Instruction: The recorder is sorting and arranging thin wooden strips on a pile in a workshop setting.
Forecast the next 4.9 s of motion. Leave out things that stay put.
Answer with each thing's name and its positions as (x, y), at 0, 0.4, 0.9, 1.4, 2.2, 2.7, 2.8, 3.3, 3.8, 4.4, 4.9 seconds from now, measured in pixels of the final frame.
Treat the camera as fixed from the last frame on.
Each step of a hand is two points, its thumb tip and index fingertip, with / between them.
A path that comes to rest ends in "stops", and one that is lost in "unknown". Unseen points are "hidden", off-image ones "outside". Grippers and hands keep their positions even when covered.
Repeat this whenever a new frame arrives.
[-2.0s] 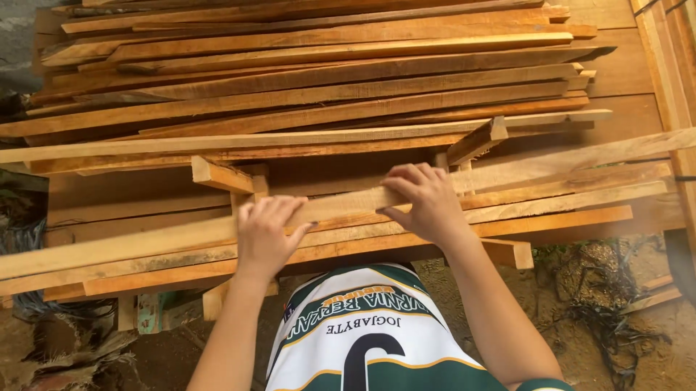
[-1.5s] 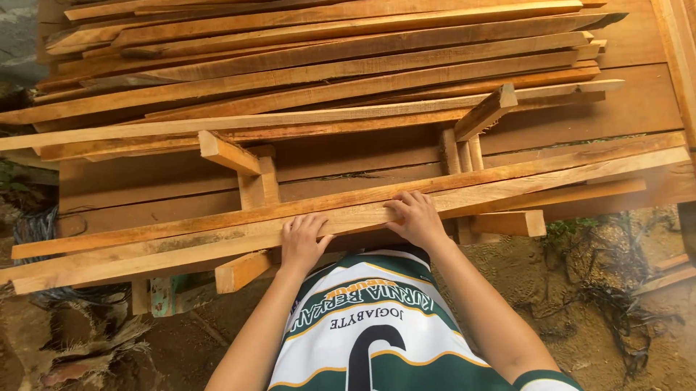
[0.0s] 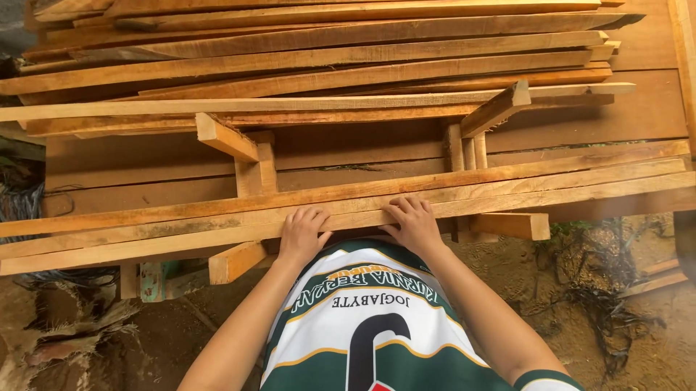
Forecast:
pale slightly bowed wooden strip: (321, 104) (321, 104) (321, 104) (321, 104) (333, 110) (343, 106) (345, 89) (353, 144) (349, 208) (353, 213) (358, 210)
left hand: (329, 233)/(327, 215) (331, 237)/(330, 218) (329, 237)/(329, 218) (328, 236)/(326, 219) (316, 136)/(304, 118) (311, 134)/(309, 118) (307, 121)/(308, 97) (327, 173)/(329, 146) (339, 223)/(336, 203) (347, 229)/(332, 194) (353, 228)/(335, 191)
right hand: (385, 228)/(385, 209) (371, 218)/(377, 193) (350, 191)/(367, 189) (348, 201)/(366, 192) (366, 129)/(378, 112) (370, 127)/(375, 105) (377, 113)/(380, 85) (388, 163)/(389, 137) (376, 218)/(379, 199) stops

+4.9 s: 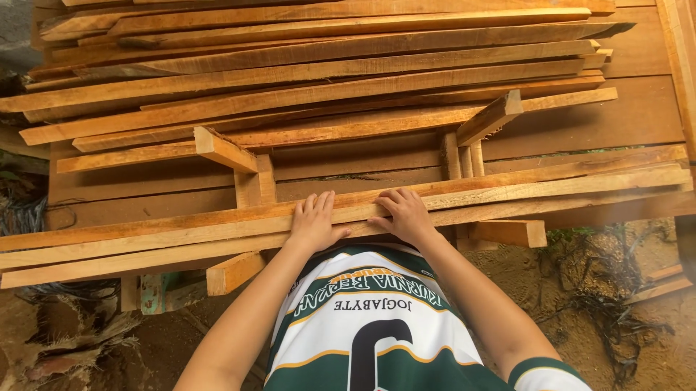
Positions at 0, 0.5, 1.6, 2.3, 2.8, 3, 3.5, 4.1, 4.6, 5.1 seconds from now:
pale slightly bowed wooden strip: (352, 214) (350, 211) (353, 201) (350, 200) (348, 199) (350, 199) (352, 200) (354, 199) (358, 201) (359, 211)
left hand: (349, 231)/(331, 194) (345, 232)/(331, 194) (335, 216)/(332, 197) (335, 213)/(333, 195) (333, 213)/(332, 195) (334, 213)/(334, 196) (335, 213)/(335, 198) (337, 213)/(335, 200) (347, 215)/(340, 200) (349, 224)/(344, 208)
right hand: (369, 220)/(375, 201) (376, 217)/(378, 201) (371, 209)/(374, 191) (369, 209)/(372, 189) (368, 210)/(369, 189) (363, 207)/(367, 189) (363, 207)/(369, 191) (364, 206)/(371, 191) (369, 211)/(375, 195) (361, 220)/(367, 204)

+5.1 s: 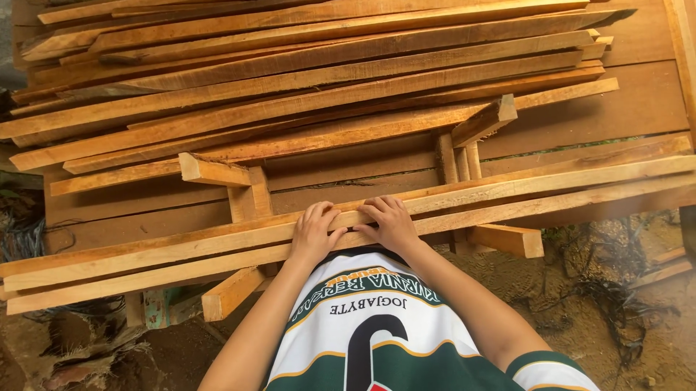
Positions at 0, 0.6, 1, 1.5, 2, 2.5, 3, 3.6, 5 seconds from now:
pale slightly bowed wooden strip: (352, 218) (349, 222) (348, 221) (344, 222) (342, 222) (342, 225) (346, 214) (344, 186) (344, 181)
brown wooden strip with pointed bark tip: (311, 77) (311, 77) (311, 77) (311, 77) (311, 77) (311, 77) (311, 77) (311, 77) (312, 99)
left hand: (343, 230)/(338, 213) (344, 250)/(337, 212) (344, 249)/(338, 211) (343, 248)/(337, 210) (330, 204)/(323, 206) (330, 211)/(325, 208) (339, 202)/(328, 215) (330, 192)/(322, 180) (315, 123)/(307, 108)
right hand: (355, 227)/(360, 210) (354, 231)/(357, 210) (353, 228)/(359, 211) (345, 211)/(364, 199) (342, 200)/(364, 200) (345, 209)/(355, 195) (356, 219)/(359, 202) (355, 181)/(356, 171) (366, 111)/(368, 83)

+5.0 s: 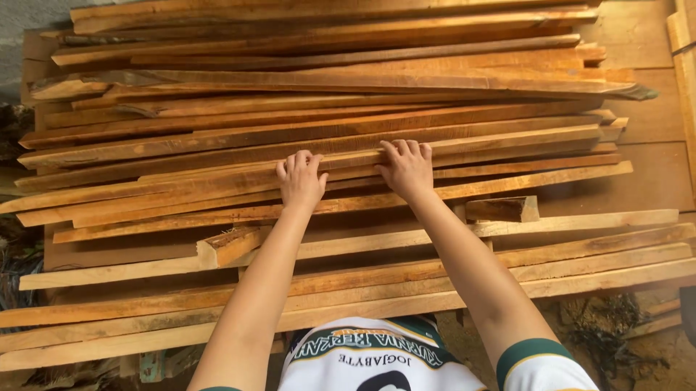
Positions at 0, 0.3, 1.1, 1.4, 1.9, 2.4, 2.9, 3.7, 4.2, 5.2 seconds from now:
brown wooden strip with pointed bark tip: (326, 163) (328, 167) (345, 192) (359, 247) (353, 302) (355, 309) (355, 304) (353, 304) (355, 306) (353, 299)
left hand: (325, 175)/(319, 159) (316, 181)/(312, 162) (339, 193)/(338, 165) (336, 233)/(324, 205) (344, 297)/(336, 276) (342, 304)/(337, 282) (338, 305)/(333, 277) (339, 310)/(333, 281) (343, 319)/(337, 282) (343, 312)/(335, 278)
right hand: (379, 170)/(383, 144) (389, 177)/(390, 157) (372, 193)/(372, 162) (401, 229)/(406, 203) (400, 290)/(397, 269) (389, 299)/(391, 280) (381, 297)/(390, 277) (378, 299)/(384, 281) (377, 266)/(386, 262) (371, 267)/(382, 261)

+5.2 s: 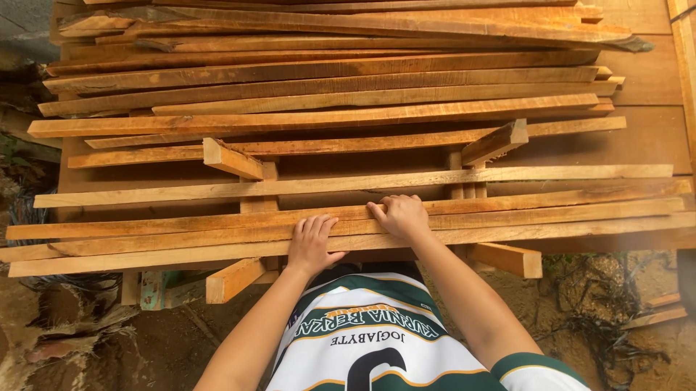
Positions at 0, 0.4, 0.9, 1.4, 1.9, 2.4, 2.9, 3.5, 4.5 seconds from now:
pale slightly bowed wooden strip: (352, 182) (352, 182) (362, 187) (365, 196) (362, 212) (360, 215) (359, 211) (352, 216) (359, 216)
left hand: (342, 255)/(337, 219) (341, 258)/(337, 221) (341, 259)/(338, 222) (342, 258)/(339, 220) (338, 258)/(337, 223) (336, 259)/(331, 204) stops
right hand: (371, 207)/(383, 208) (372, 212)/(382, 210) (368, 205)/(377, 177) (364, 200)/(381, 190) (365, 217)/(371, 205) (361, 226)/(370, 209) (355, 203)/(387, 212) (355, 199)/(385, 213) (354, 203)/(395, 215)

